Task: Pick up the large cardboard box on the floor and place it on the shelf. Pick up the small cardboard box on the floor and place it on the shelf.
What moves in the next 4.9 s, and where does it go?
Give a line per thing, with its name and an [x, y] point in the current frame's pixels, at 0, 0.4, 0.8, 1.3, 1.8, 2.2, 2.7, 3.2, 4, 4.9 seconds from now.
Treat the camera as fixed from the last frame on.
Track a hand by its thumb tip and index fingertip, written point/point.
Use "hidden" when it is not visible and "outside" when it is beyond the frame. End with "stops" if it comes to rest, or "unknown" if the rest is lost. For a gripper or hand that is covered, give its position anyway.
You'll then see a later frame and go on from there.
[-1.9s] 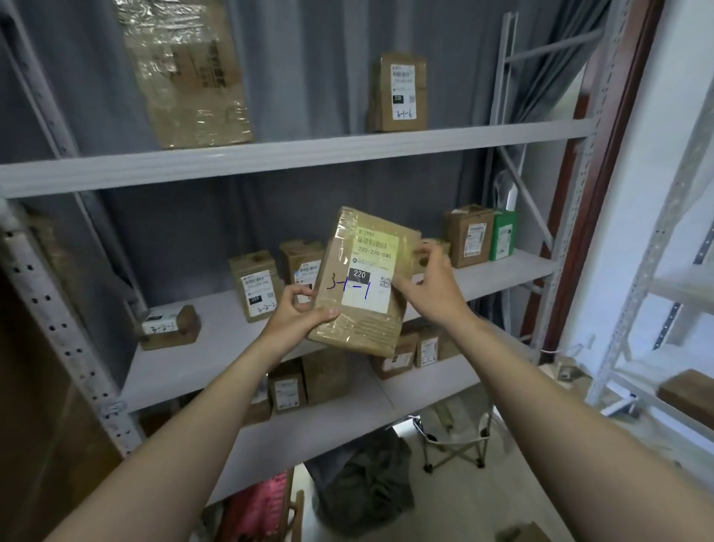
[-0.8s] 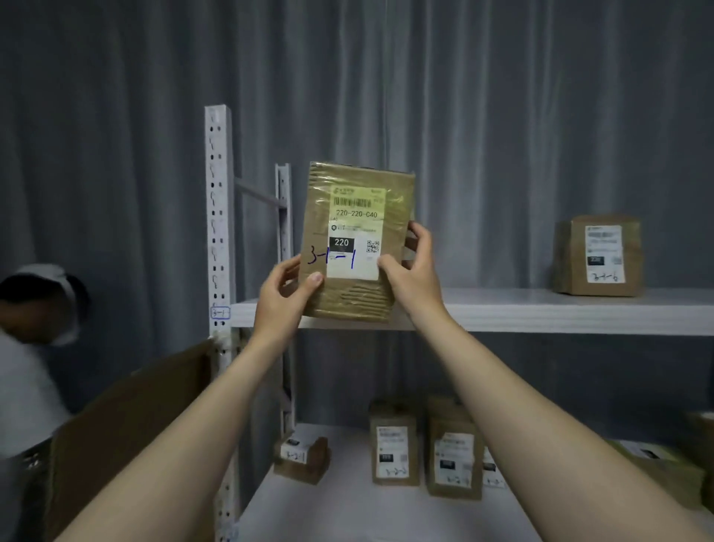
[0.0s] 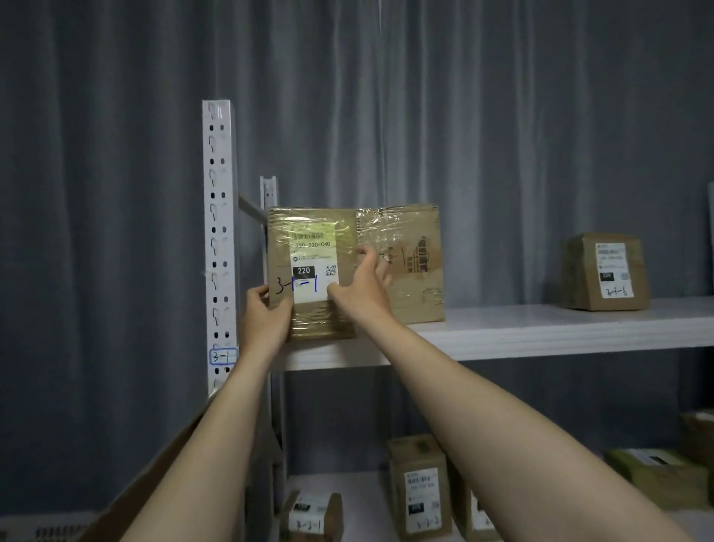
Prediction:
left hand: [292, 293]/[273, 284] [269, 307]/[260, 291] [267, 306]/[264, 293] [263, 306]/[266, 292] [370, 327]/[378, 321] [650, 493]/[661, 491] outside outside unknown
right hand: [331, 286]/[355, 252] [300, 278]/[291, 290] [299, 281]/[294, 288] [306, 282]/[302, 288] [427, 308]/[419, 304] outside unknown

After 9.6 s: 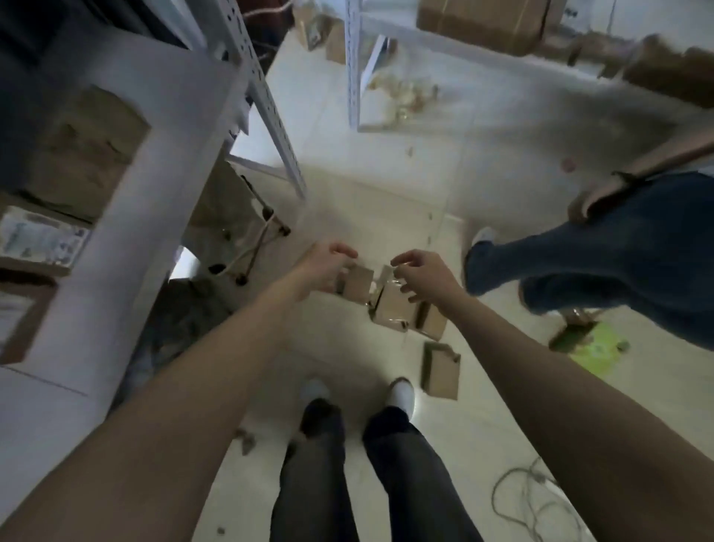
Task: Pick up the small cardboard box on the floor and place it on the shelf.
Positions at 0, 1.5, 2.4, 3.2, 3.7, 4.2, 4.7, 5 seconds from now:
small cardboard box with 150 label, marked 3-1-3: [357, 283] [362, 189] hidden hidden hidden hidden hidden hidden
left hand: [352, 263]/[357, 259] [351, 198]/[352, 208] unknown
right hand: [398, 271]/[391, 266] [386, 198]/[377, 187] unknown

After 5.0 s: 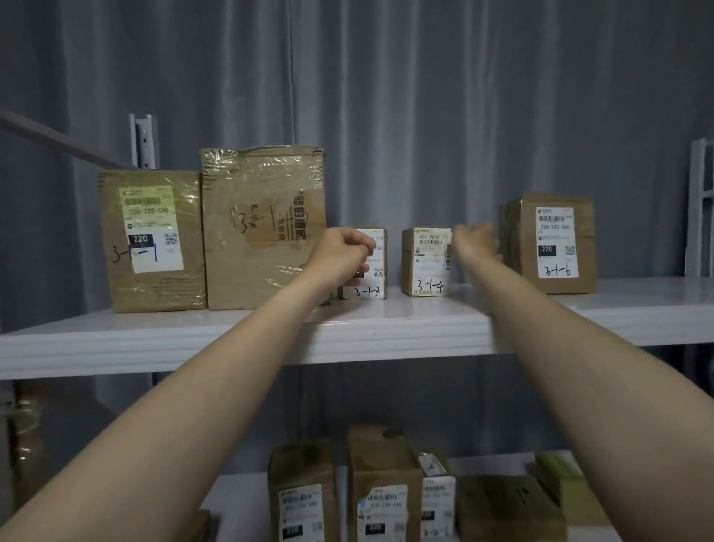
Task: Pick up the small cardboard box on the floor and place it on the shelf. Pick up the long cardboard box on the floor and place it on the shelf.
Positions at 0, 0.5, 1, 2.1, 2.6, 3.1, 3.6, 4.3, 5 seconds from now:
small white-labelled box, marked 3-1-4: [428, 263] [402, 262] stops
left hand: [359, 252]/[376, 248] [369, 247]/[388, 242] [582, 364]/[601, 354] outside outside outside outside outside outside
right hand: [459, 230]/[473, 233] [419, 237]/[428, 249] outside unknown

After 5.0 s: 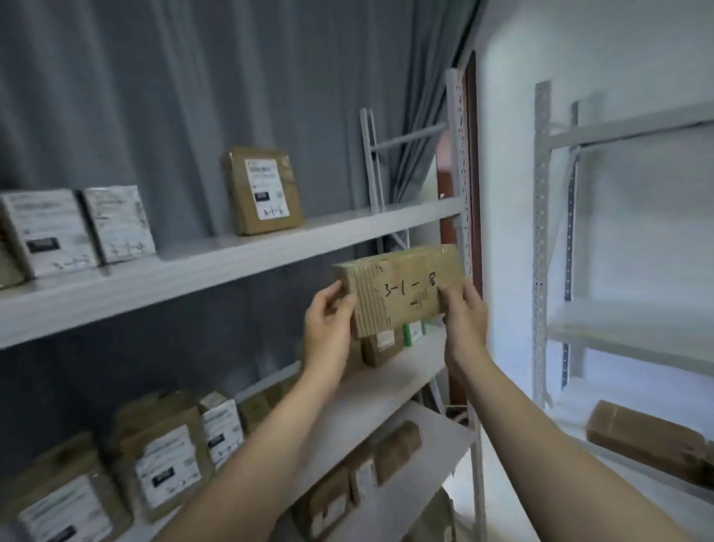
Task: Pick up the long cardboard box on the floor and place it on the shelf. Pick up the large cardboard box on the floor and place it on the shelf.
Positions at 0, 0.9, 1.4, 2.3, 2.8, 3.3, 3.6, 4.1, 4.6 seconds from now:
long cardboard box, marked 3-1-8: [402, 288] [373, 174] [365, 192] [329, 196] stops
left hand: [348, 295]/[344, 283] [344, 171]/[347, 168] [340, 180]/[324, 174] [327, 175]/[335, 170] [394, 339]/[404, 337] [485, 520]/[492, 520] outside outside outside
right hand: [441, 286]/[437, 274] [396, 175]/[414, 168] [375, 195]/[373, 194] [376, 194]/[370, 195] [451, 348]/[443, 350] outside outside outside outside

